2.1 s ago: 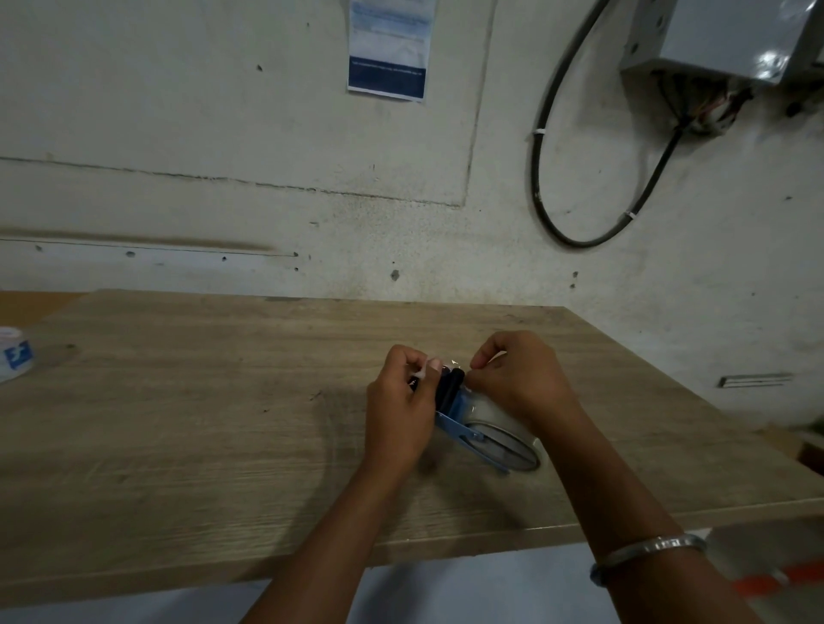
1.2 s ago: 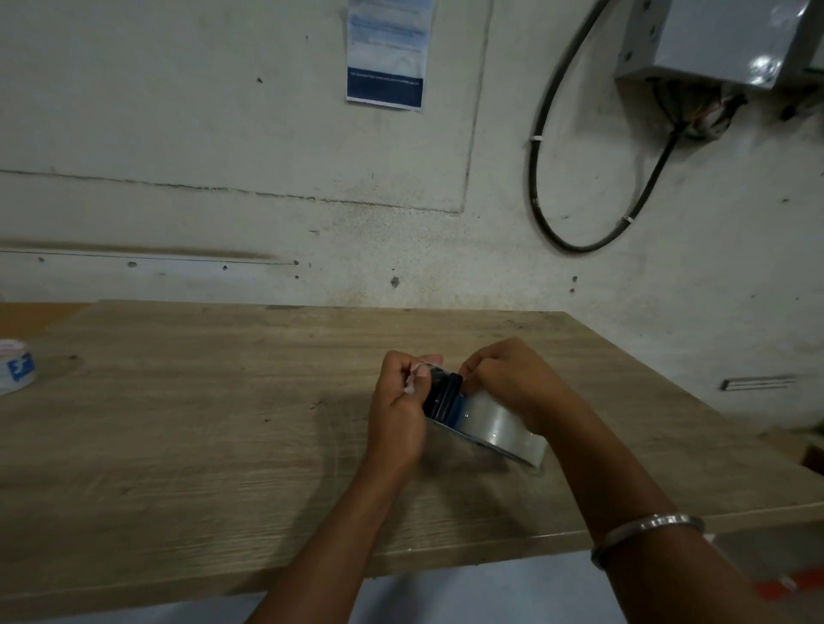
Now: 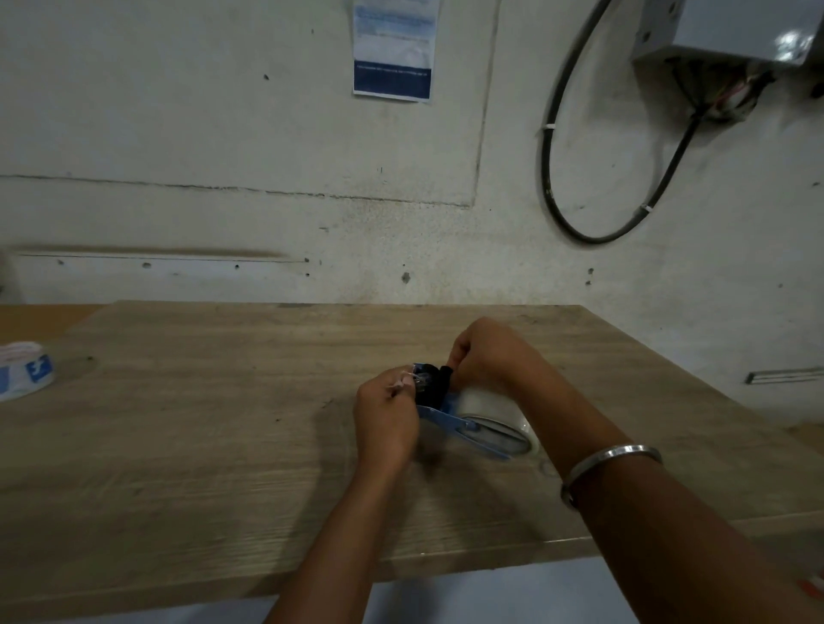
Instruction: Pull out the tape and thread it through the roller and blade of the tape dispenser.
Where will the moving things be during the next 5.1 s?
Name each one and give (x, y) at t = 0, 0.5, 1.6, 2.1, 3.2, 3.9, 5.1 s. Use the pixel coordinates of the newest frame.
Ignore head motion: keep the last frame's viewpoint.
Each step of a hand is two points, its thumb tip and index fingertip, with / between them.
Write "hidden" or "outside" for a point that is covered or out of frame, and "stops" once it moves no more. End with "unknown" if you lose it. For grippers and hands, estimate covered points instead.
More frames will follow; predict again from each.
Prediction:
left hand: (404, 378)/(429, 377) (403, 385)/(423, 385) (391, 392)/(405, 387) (395, 376)/(412, 379) (373, 375)/(407, 377) (428, 375)/(428, 379) (407, 387)/(412, 388)
right hand: (449, 387)/(449, 378) (451, 372)/(451, 378) (494, 354)/(492, 389) (442, 395)/(455, 363) (485, 404)/(481, 363) (475, 407)/(474, 369) (465, 399)/(462, 372)

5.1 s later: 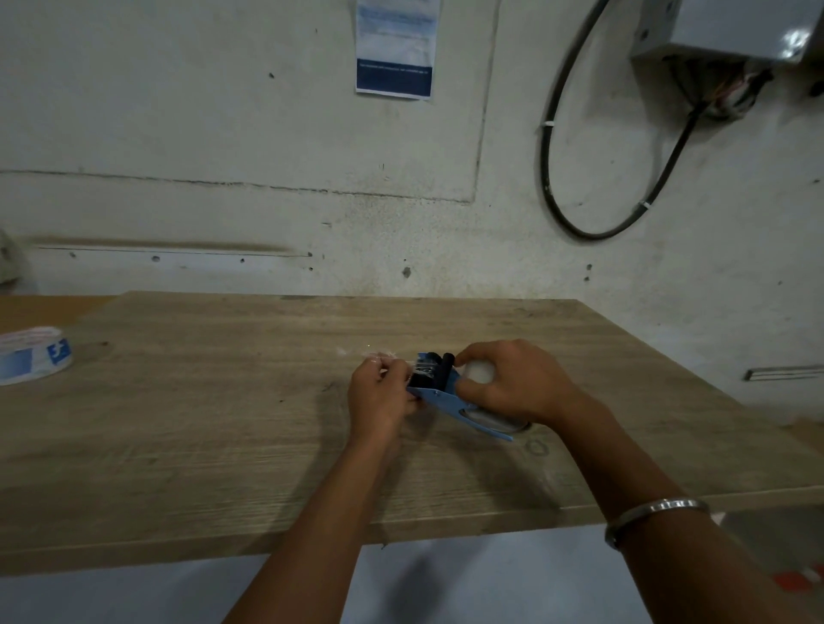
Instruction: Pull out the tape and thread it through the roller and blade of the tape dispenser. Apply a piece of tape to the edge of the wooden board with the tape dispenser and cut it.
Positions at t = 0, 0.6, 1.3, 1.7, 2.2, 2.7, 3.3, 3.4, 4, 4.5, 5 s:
blue tape dispenser with clear tape roll: (466, 395) (467, 394) (465, 395) (465, 395) (468, 382) (456, 348) (455, 363) (461, 359) (453, 377) (456, 379) (466, 397)
left hand: (402, 370)/(407, 371) (383, 379)/(389, 376) (403, 357)/(401, 369) (380, 362)/(389, 370) (354, 330)/(405, 354) (446, 348)/(456, 371) (422, 348)/(447, 377) (386, 343)/(417, 370) (386, 358)/(398, 372) (412, 309)/(443, 352) (424, 319)/(442, 368)
right hand: (455, 380)/(454, 356) (464, 381)/(476, 352) (463, 379)/(477, 366) (492, 367)/(488, 371) (503, 372)/(490, 362) (439, 410)/(438, 369) (477, 338)/(470, 330) (478, 333)/(476, 325) (430, 342)/(449, 344) (423, 337)/(444, 345) (430, 350)/(459, 363)

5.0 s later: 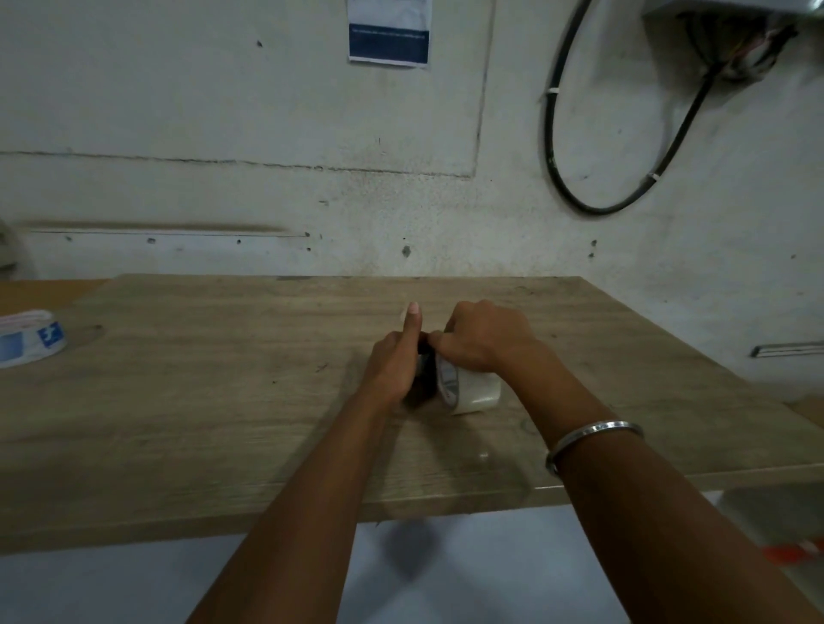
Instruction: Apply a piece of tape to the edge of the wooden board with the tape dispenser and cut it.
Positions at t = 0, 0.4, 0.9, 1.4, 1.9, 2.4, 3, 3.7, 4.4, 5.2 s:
blue tape dispenser with clear tape roll: (460, 377) (462, 379) (471, 392) (499, 435) (502, 448) (537, 522) (542, 573) (531, 585) (530, 614) (525, 604)
left hand: (415, 297)/(436, 347) (420, 314)/(435, 366) (425, 315)/(438, 378) (448, 344)/(451, 420) (460, 360)/(444, 425) (475, 390)/(504, 437) (504, 403)/(517, 464) (518, 487)/(516, 482) (524, 533)/(530, 450) (495, 513)/(527, 454)
right hand: (423, 330)/(454, 343) (427, 333)/(448, 336) (432, 346)/(454, 343) (453, 385)/(475, 392) (461, 393)/(488, 402) (496, 462)/(512, 467) (515, 584)/(534, 488) (498, 581)/(551, 491) outside/(554, 536) (489, 585)/(531, 523)

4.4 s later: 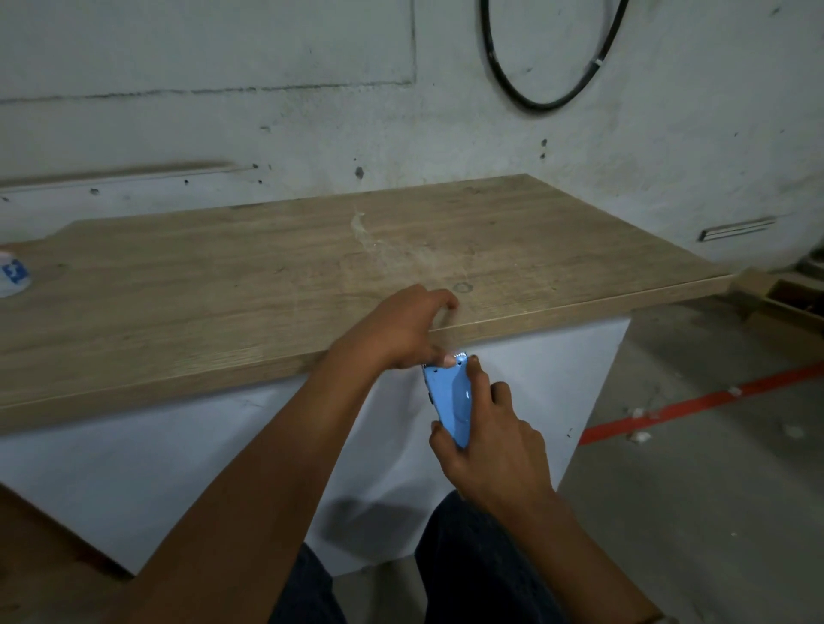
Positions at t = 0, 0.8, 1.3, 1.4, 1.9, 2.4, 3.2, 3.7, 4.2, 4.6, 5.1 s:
blue tape dispenser with clear tape roll: (456, 407) (454, 404) (443, 401) (442, 410) (427, 421) (414, 364) (365, 258) (356, 248) (358, 249) (357, 256) (358, 256)
left hand: (452, 358)/(457, 301) (430, 349)/(455, 304) (434, 321)/(449, 300) (429, 302)/(439, 291) (393, 280)/(400, 281) (349, 252)/(366, 259) (337, 238)/(350, 248) (332, 226)/(343, 237) (329, 226)/(348, 236) (329, 231)/(341, 252) (325, 233)/(338, 254)
right hand: (434, 419)/(474, 354) (424, 394)/(458, 351) (412, 391)/(450, 361) (408, 403)/(445, 372) (391, 411)/(418, 377) (392, 316)/(400, 331) (374, 218)/(354, 233) (368, 228)/(355, 234) (375, 228)/(363, 234) (377, 228)/(365, 238) (381, 230)/(370, 237)

